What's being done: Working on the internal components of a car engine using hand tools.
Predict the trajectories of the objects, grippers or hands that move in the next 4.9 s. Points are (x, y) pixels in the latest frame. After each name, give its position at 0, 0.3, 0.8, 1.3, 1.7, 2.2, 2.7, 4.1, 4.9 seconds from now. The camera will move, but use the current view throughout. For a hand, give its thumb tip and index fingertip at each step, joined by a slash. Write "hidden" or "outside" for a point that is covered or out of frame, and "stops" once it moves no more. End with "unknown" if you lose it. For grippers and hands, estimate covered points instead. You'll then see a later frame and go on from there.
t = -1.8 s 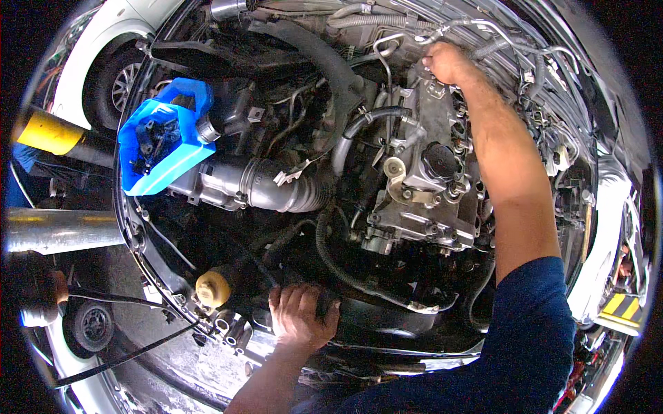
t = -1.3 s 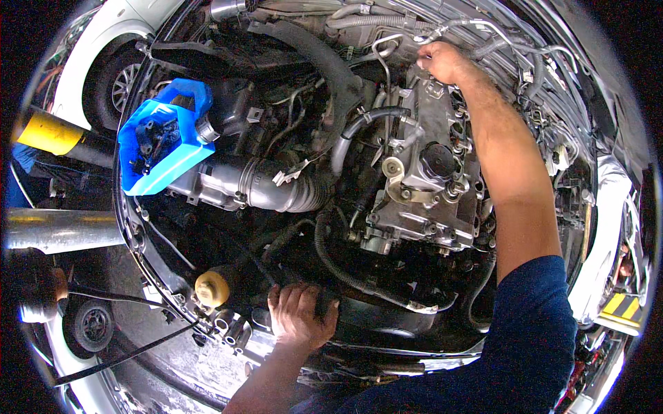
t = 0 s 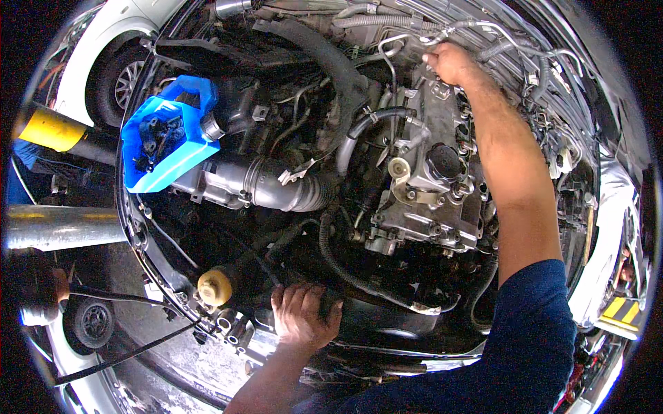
left hand: (337, 303)/(320, 287) (336, 302)/(319, 287) (337, 302)/(319, 287) (336, 303)/(318, 288) (337, 301)/(322, 281) (392, 78)/(381, 76) (384, 81)/(381, 81) (380, 79)/(380, 77) (386, 71)/(385, 58)
right hand: (426, 56)/(431, 53) (427, 56)/(431, 53) (420, 61)/(425, 60) (433, 59)/(434, 57) (424, 66)/(424, 64) (428, 64)/(425, 57) (425, 68)/(421, 66) (416, 68)/(411, 62) (428, 60)/(425, 58)

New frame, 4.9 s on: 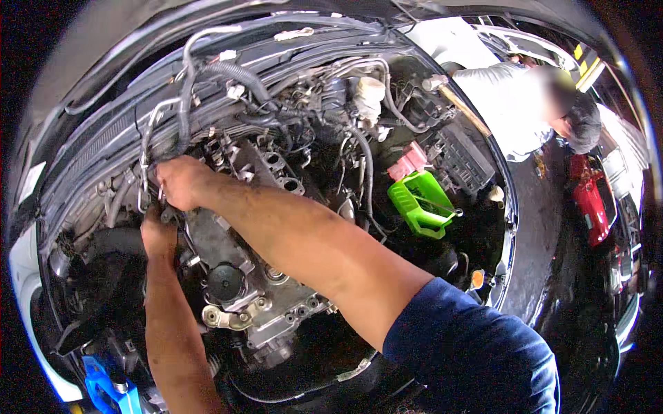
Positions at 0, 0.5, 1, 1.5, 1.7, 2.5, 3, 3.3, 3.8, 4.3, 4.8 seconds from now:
steel socket with extension bar: (162, 193) (284, 230) (470, 233) (467, 241) (466, 241) (468, 236) (369, 236) (191, 272) (199, 251) hidden hidden
small metal bolt: hidden hidden (294, 260) (381, 193) hidden hidden hidden hidden hidden hidden hidden
left hand: (169, 216)/(161, 204) (139, 260)/(132, 248) (304, 267)/(295, 255) (388, 195)/(383, 189) (390, 181)/(387, 187) (410, 252)/(395, 238) (301, 359)/(281, 345) (266, 356)/(253, 345) (204, 267)/(207, 263) (213, 264)/(213, 255) (227, 279)/(218, 269)
right hand: (167, 189)/(168, 186) (305, 208)/(301, 202) (484, 245)/(482, 234) (475, 259)/(479, 244) (477, 262)/(480, 247) (478, 249)/(480, 238) (403, 231)/(401, 216) (190, 259)/(189, 235) (213, 247)/(213, 240) (211, 260)/(204, 255) (207, 261)/(204, 253)

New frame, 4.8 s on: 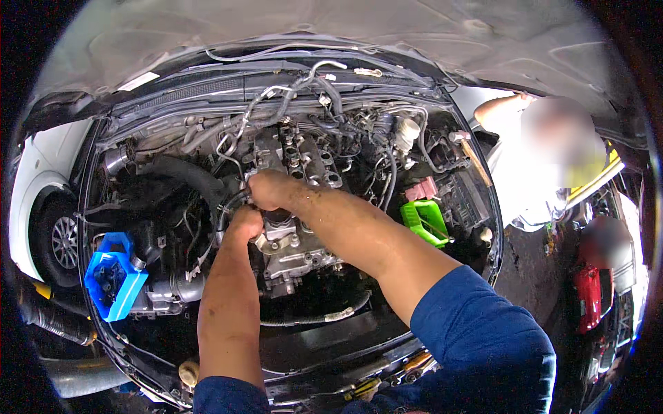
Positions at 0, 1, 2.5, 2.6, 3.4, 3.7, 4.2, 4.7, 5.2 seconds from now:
left hand: (260, 229)/(254, 221) (259, 226)/(255, 221) (258, 230)/(256, 222) (257, 231)/(256, 223) (258, 230)/(256, 223) (257, 229)/(257, 223) (260, 228)/(259, 225) (275, 213)/(274, 214) (274, 216)/(273, 217)

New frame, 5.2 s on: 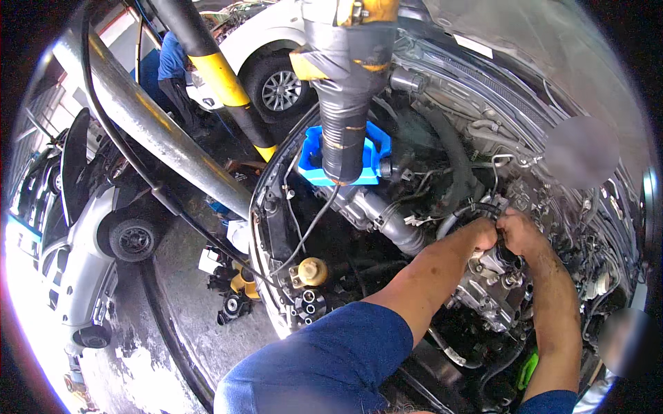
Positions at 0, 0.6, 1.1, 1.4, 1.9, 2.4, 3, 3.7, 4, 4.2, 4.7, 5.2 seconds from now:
left hand: (484, 243)/(481, 243) (485, 242)/(484, 242) (486, 241)/(483, 241) (483, 243)/(481, 242) (475, 240)/(476, 239) stops

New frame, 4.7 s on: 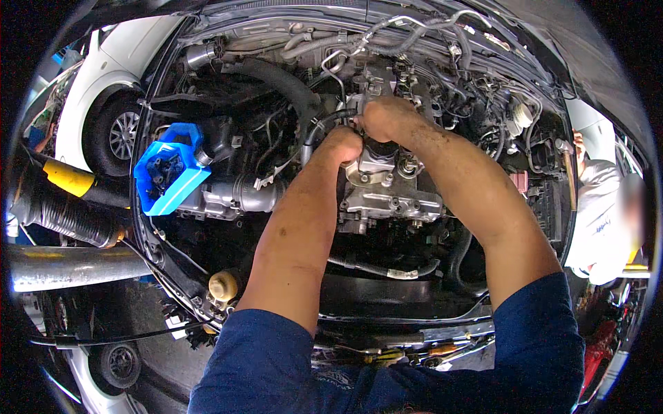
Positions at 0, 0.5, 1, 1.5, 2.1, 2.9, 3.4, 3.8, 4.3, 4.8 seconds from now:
steel socket with extension bar: hidden hidden hidden hidden hidden hidden hidden hidden (355, 116) (512, 278)
left hand: (350, 151)/(349, 151) (350, 152)/(349, 151) (351, 151)/(349, 150) (350, 153)/(350, 151) (346, 154)/(344, 151) (347, 155)/(346, 151) (354, 149)/(352, 148) (352, 144)/(352, 138) (335, 147)/(335, 129) (447, 224)/(448, 213)
right hand: (377, 128)/(374, 120) (367, 131)/(359, 120) (360, 129)/(358, 111) (358, 128)/(358, 113) (361, 131)/(358, 116) (361, 129)/(359, 118) (361, 130)/(358, 119) (357, 115)/(358, 112) (365, 116)/(364, 115) (518, 280)/(515, 277)

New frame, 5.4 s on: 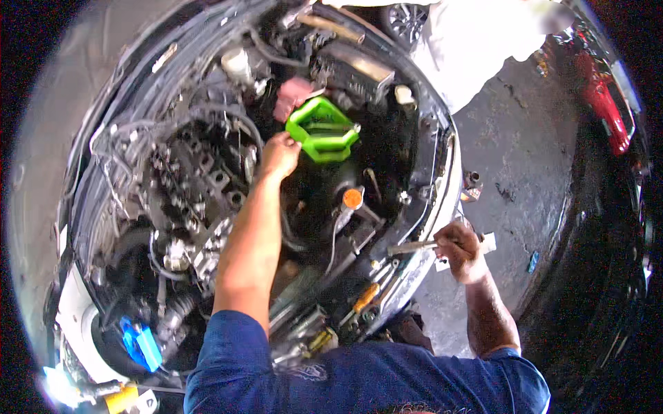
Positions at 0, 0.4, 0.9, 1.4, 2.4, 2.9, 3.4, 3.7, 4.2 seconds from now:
steel socket with extension bar: (413, 247) (379, 268) (352, 302) (353, 308) (353, 313) (353, 313) (353, 313) (353, 313) hidden
dark grey rag: (297, 339) (297, 339) (297, 339) (297, 339) (301, 337) (289, 333) (287, 332) (270, 328) (295, 315)
left hand: (298, 142)/(291, 135) (230, 323)/(221, 314) (297, 393)/(287, 389) (286, 357)/(273, 349) (280, 347)/(274, 342) (313, 356)/(291, 349) (315, 355)/(303, 347) (309, 355)/(300, 347) (299, 348)/(293, 341)
right hand: (441, 239)/(435, 238) (398, 252)/(394, 248) (374, 277)/(371, 274) (378, 285)/(372, 283) (316, 346)/(298, 333) (294, 336)/(296, 326) (288, 330)/(284, 323) (263, 322)/(255, 319) (284, 305)/(273, 293)

